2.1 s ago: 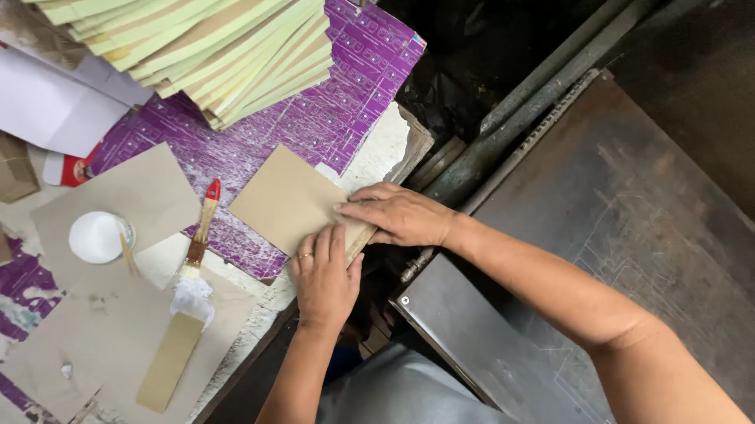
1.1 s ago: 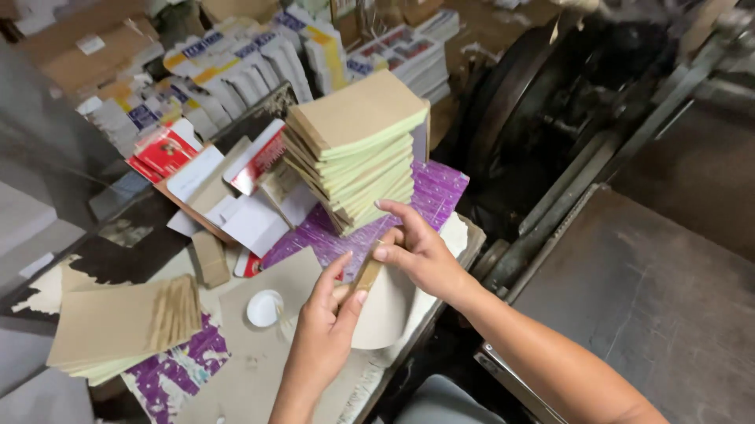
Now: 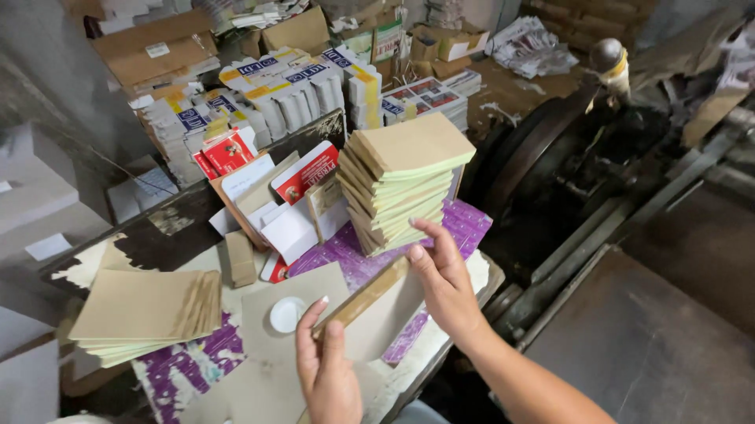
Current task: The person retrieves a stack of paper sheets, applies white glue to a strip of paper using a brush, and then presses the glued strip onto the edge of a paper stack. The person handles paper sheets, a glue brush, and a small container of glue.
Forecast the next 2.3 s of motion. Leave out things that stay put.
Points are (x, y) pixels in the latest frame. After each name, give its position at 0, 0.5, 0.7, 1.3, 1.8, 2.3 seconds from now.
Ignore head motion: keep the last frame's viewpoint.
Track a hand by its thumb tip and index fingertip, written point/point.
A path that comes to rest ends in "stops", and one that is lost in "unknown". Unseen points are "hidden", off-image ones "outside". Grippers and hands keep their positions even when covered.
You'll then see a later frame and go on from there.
brown notepad with taped spine: (375, 309) (384, 314) (380, 314) (420, 97) (396, 134) (396, 134)
right hand: (412, 255)/(413, 227) (426, 274)/(415, 238) (409, 286)/(409, 241) (416, 115)/(410, 100) (408, 184)/(415, 162) (356, 345)/(356, 343)

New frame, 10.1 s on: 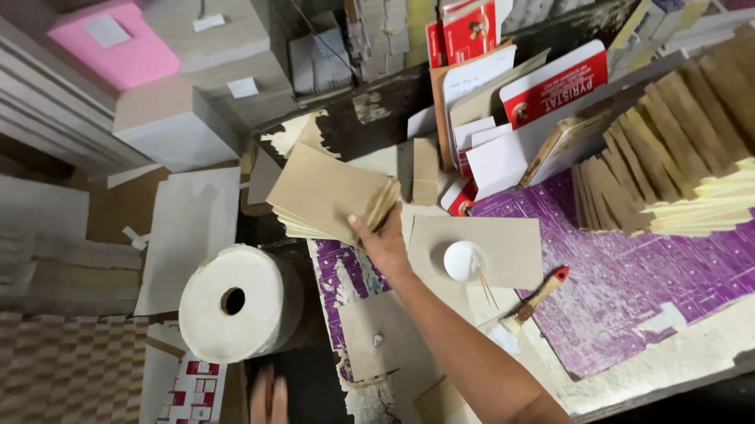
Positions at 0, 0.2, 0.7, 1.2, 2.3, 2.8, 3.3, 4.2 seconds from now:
small stack of bound brown notepads: (330, 198) (329, 203) (325, 208) (317, 212) (252, 329) outside outside outside
left hand: (277, 354)/(266, 348) (272, 270)/(258, 261) (266, 216)/(266, 215) (258, 196)/(281, 195) (239, 422)/(230, 399) outside outside unknown
right hand: (350, 218)/(397, 200) (353, 222)/(398, 198) (352, 202)/(399, 204) (349, 194)/(374, 214) unknown

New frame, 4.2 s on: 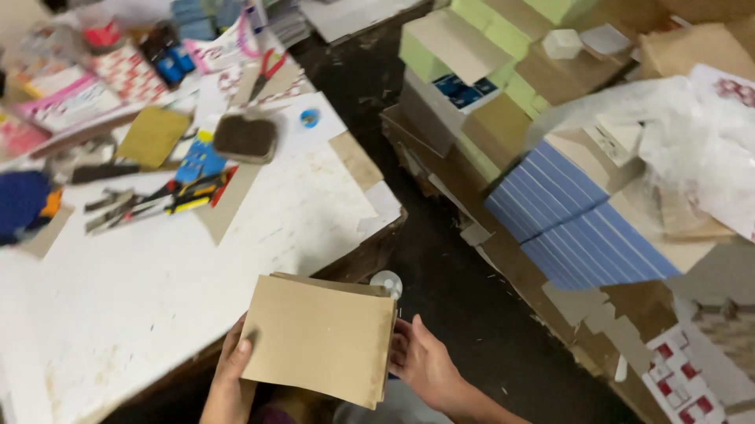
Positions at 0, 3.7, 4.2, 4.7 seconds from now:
small stack of bound brown notepads: (321, 339) (267, 239) (267, 239) hidden
left hand: (248, 330)/(251, 315) (393, 374)/(388, 376) (445, 286)/(437, 289) (382, 161)/(377, 171)

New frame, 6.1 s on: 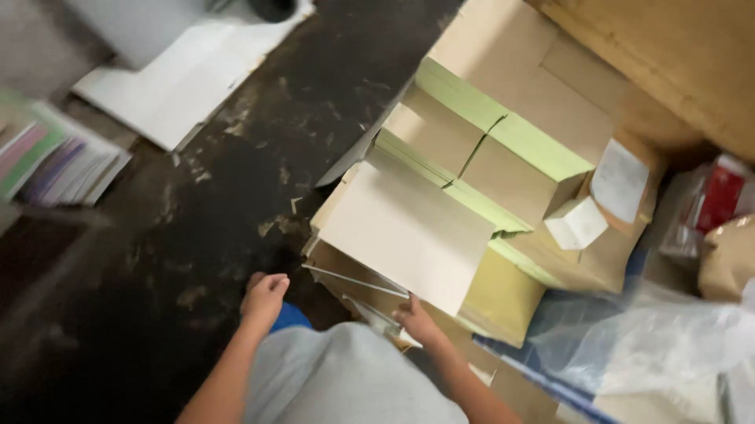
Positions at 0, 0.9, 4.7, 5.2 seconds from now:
large beige cardboard sheet: (407, 233) (382, 232) hidden hidden
left hand: (287, 280)/(286, 277) (294, 194)/(301, 207) unknown
right hand: (395, 312)/(408, 291) (372, 247)/(377, 246) unknown

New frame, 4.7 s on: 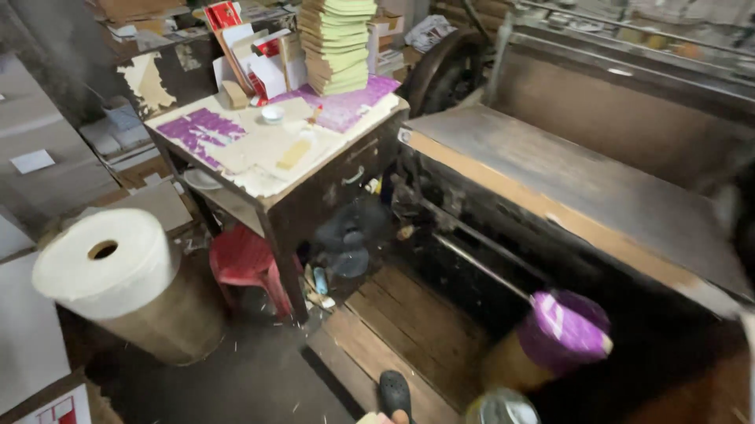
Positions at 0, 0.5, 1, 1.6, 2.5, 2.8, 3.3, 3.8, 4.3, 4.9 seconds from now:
thick stack of green sheets with tan cover: hidden hidden (365, 141) (362, 68) (375, 63) (379, 58) stops
glue brush with red-tipped handle: (315, 115) (315, 115) (315, 115) (315, 115) (315, 115) (315, 115) (315, 115) (339, 112) (346, 76) (361, 72)

